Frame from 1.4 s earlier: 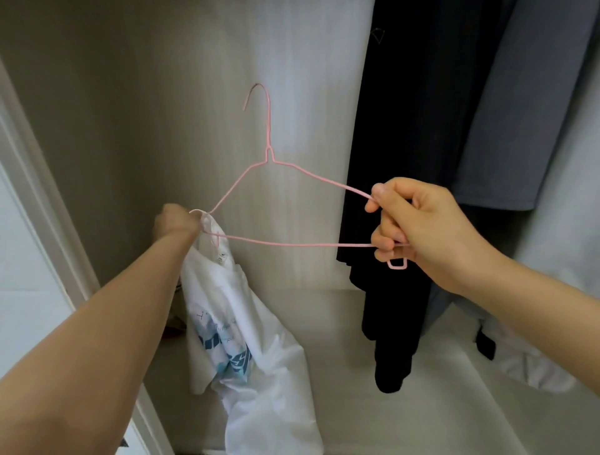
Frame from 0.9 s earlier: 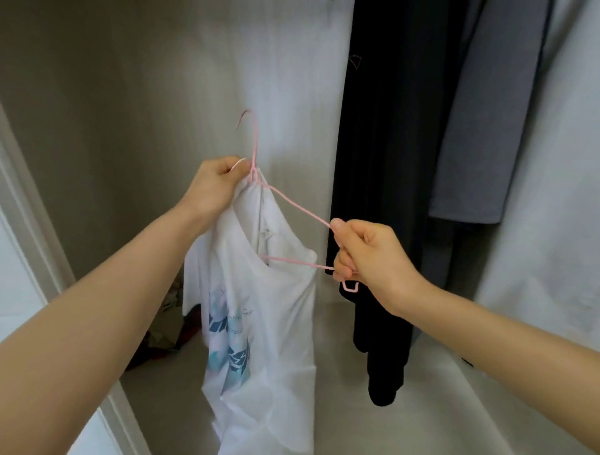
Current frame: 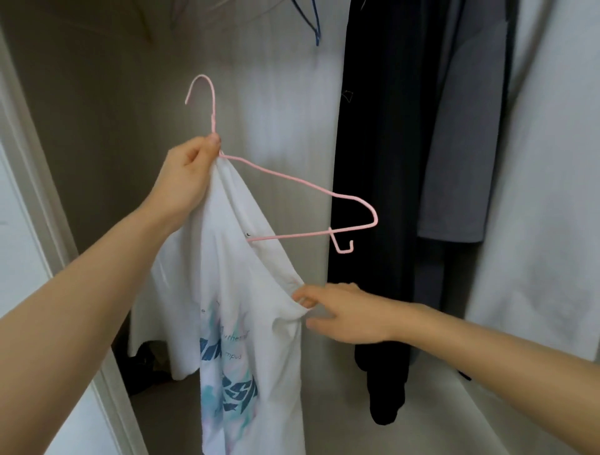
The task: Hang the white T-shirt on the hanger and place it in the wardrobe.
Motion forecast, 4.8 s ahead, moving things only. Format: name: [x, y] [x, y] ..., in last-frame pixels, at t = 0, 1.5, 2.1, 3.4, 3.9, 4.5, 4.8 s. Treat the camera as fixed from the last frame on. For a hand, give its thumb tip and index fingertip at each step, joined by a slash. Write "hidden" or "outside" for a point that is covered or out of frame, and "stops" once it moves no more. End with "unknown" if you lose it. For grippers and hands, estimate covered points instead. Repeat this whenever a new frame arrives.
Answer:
white printed T-shirt: [239, 333] [306, 257] [297, 251] [347, 227] [400, 209] [365, 151] [340, 154]
pink hanger with small hooks: [239, 197] [272, 83] [271, 78] [308, 77] [367, 48] outside outside
left hand: [214, 136]/[216, 166] [180, 82]/[162, 127] [176, 63]/[169, 102] [263, 86]/[263, 117] [352, 85]/[358, 94] [414, 20]/outside [327, 49]/[325, 20]
right hand: [309, 317]/[299, 311] [372, 89]/[363, 65] [346, 75]/[336, 77] [379, 44]/[360, 75] [410, 24]/[401, 48] outside outside

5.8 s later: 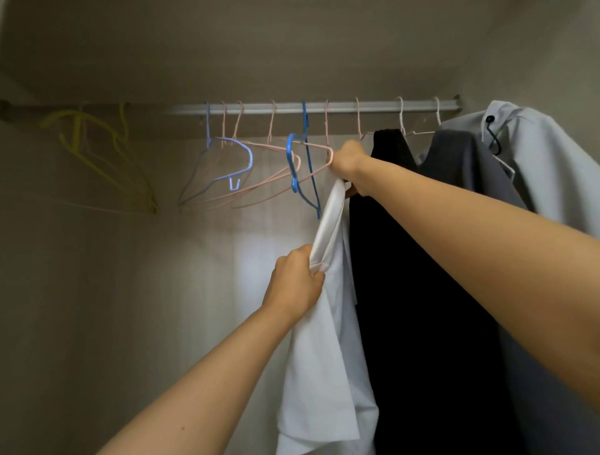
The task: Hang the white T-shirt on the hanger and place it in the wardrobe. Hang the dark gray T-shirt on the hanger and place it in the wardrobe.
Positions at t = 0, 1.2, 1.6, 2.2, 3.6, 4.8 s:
white printed T-shirt: [326, 342] [420, 435] [420, 435] hidden hidden hidden
left hand: [319, 264]/[318, 258] outside unknown
right hand: [330, 160]/[332, 163] outside unknown

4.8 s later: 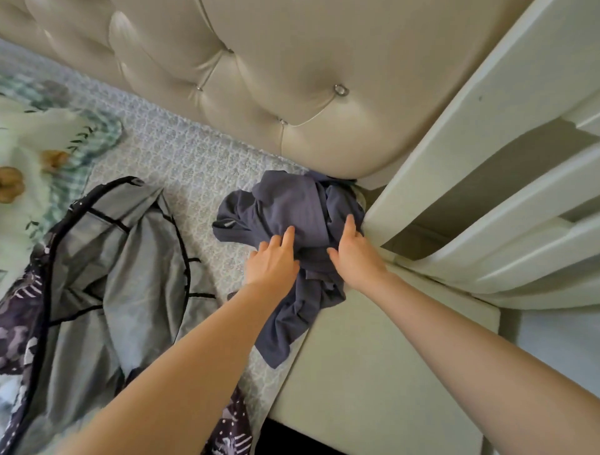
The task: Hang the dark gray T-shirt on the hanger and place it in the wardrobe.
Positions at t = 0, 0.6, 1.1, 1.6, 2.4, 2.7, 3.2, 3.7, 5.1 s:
dark gray T-shirt: [295, 239] [286, 262] [247, 363] hidden hidden hidden hidden hidden hidden
left hand: [295, 257]/[288, 225] [229, 288]/[237, 282] [62, 367]/[48, 396] unknown
right hand: [332, 247]/[352, 215] [355, 269]/[355, 283] [411, 333]/[395, 323] unknown

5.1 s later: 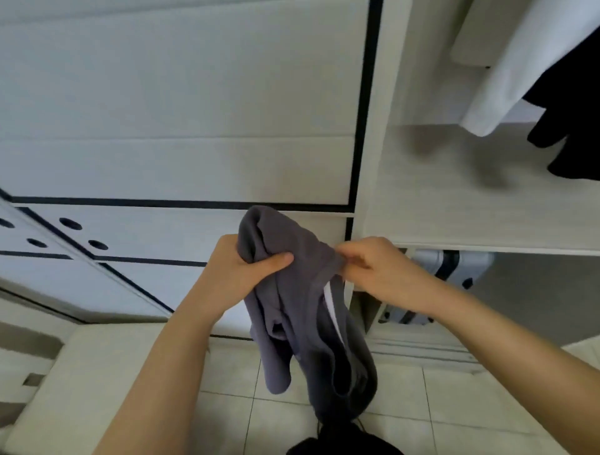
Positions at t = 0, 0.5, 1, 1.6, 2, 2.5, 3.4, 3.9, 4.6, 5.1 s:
dark gray T-shirt: [305, 314] [372, 315] [497, 311] [532, 298] [531, 273] [504, 272] [531, 215] [550, 18] outside outside
left hand: [290, 253]/[286, 247] [399, 289]/[387, 268] [482, 240]/[478, 249] [415, 221]/[420, 219] [411, 220]/[422, 221] [404, 245]/[403, 253] [541, 44]/[539, 58] outside unknown
right hand: [331, 263]/[328, 277] [380, 248]/[388, 265] [509, 266]/[512, 265] [586, 224]/[583, 219] [597, 191]/[582, 186] outside/[593, 167] outside outside unknown

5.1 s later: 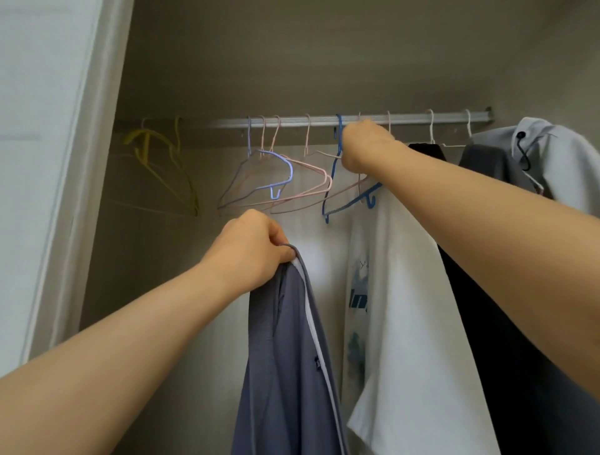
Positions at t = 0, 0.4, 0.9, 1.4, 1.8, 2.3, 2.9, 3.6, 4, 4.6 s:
dark gray T-shirt: [289, 366] [286, 360] [283, 361] [282, 361] [281, 363] outside outside hidden hidden hidden
pale pink wire hanger: [319, 183] [317, 182] [312, 181] [283, 179] [301, 152] [384, 164] outside outside hidden hidden
left hand: [295, 249]/[288, 258] [295, 252]/[288, 259] [293, 252]/[286, 261] [291, 256]/[284, 264] [286, 256]/[282, 265] [273, 282]/[268, 289] [297, 410]/[285, 416] unknown
right hand: [358, 151]/[354, 148] [367, 167]/[368, 156] [348, 163]/[356, 162] [320, 167]/[319, 172] [331, 151]/[326, 149] [366, 185]/[361, 176] [514, 340]/[486, 363] outside unknown

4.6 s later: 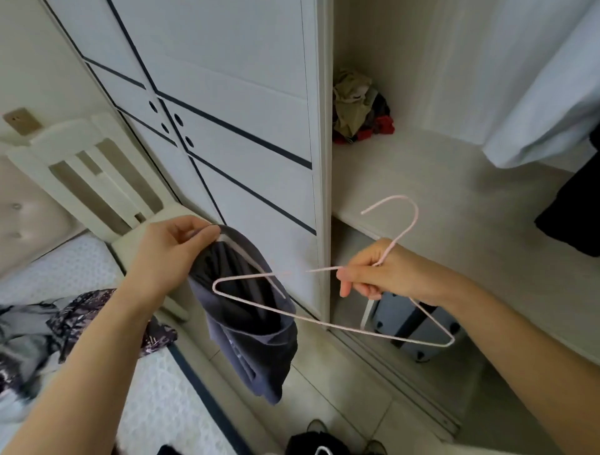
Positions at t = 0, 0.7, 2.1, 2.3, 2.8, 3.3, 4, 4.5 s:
dark gray T-shirt: [248, 319] [307, 313] [295, 315] [296, 312] [298, 318] [320, 329] [341, 329] [333, 328]
pale pink wire hanger: [347, 300] [324, 302] [342, 277] [340, 275] [314, 277] [335, 298] [366, 286] [331, 273]
left hand: [217, 226]/[222, 235] [317, 296]/[320, 295] [300, 262]/[309, 251] [300, 262]/[308, 254] [274, 258]/[282, 253] [314, 279]/[319, 269] [289, 266]/[291, 267] [271, 264]/[276, 259]
right hand: [336, 272]/[340, 293] [324, 287]/[319, 300] [301, 334]/[299, 305] [294, 337]/[295, 317] [400, 349]/[396, 331] [373, 300]/[369, 306] [422, 311]/[420, 311] [425, 318]/[418, 318]

